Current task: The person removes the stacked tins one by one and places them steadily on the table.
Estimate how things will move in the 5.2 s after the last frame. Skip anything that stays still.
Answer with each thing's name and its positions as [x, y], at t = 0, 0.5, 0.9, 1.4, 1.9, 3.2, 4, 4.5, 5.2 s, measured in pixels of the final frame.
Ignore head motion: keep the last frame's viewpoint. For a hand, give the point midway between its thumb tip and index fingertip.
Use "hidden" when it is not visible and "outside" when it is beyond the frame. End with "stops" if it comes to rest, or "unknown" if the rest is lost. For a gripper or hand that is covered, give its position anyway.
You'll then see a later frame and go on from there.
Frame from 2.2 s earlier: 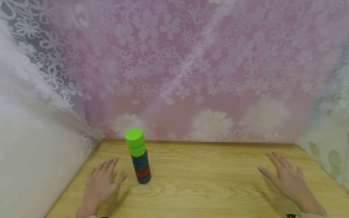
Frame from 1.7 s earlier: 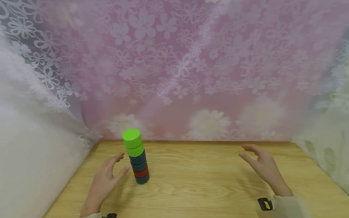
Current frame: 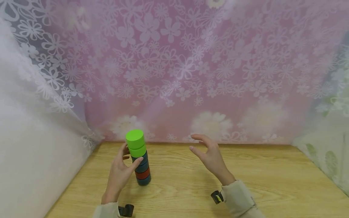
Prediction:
green round tin: [135, 139] [135, 139] [135, 139] [135, 139] [135, 139] [135, 138] [140, 136] [148, 136] [157, 143]
right hand: [193, 142] [184, 140] [178, 138] [166, 137] [159, 138] [140, 137] [142, 137] [150, 137] [159, 145]

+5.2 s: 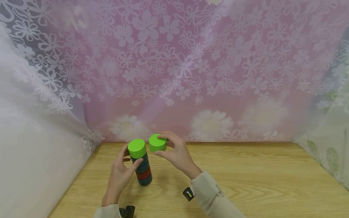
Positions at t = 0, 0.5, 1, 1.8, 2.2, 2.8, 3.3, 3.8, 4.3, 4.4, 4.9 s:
green round tin: [158, 143] [163, 146] [169, 148] [178, 151] [180, 153] [184, 156] [184, 162] [183, 166] [183, 170] stops
right hand: [159, 145] [165, 147] [170, 150] [180, 153] [182, 155] [187, 160] [189, 165] [187, 169] [187, 172] [187, 172] [187, 175]

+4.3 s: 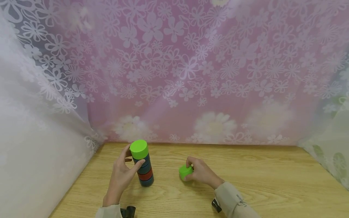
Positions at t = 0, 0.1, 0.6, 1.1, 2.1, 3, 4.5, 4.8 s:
right hand: [189, 174] [189, 174] [189, 177] [180, 158] [157, 148] [146, 148] stops

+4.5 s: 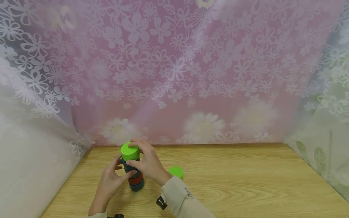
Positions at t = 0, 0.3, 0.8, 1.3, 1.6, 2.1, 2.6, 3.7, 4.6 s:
green round tin: [130, 151] [133, 151] [137, 151] [144, 151] [148, 152] [156, 154] [159, 157] [167, 159] [175, 162]
right hand: [131, 153] [133, 153] [137, 153] [144, 154] [149, 155] [156, 157] [160, 160] [168, 162] [176, 166]

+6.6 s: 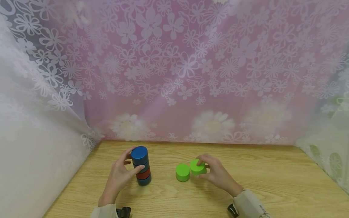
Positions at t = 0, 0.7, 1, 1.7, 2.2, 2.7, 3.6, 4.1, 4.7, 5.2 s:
green round tin: [198, 168] [199, 175] [197, 175] [197, 173] [200, 174] stops
left hand: [144, 156] [144, 156] [144, 156] [144, 156] [144, 156] [146, 159] [147, 163] stops
right hand: [200, 171] [202, 178] [203, 179] [201, 177] [200, 169] [193, 162] [179, 156] [172, 153] [166, 153] [159, 153]

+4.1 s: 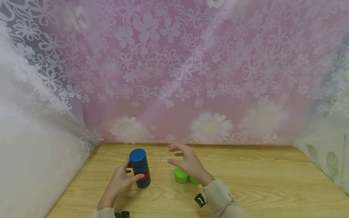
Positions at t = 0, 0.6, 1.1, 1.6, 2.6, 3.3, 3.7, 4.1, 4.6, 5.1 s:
blue round tin: [138, 157] [138, 157] [138, 157] [138, 157] [138, 158] [138, 158] [139, 156] [142, 156] [148, 156] [155, 156]
right hand: [171, 155] [164, 155] [157, 155] [151, 155] [144, 157] [140, 158] [142, 158] [145, 158] [151, 157] [158, 159]

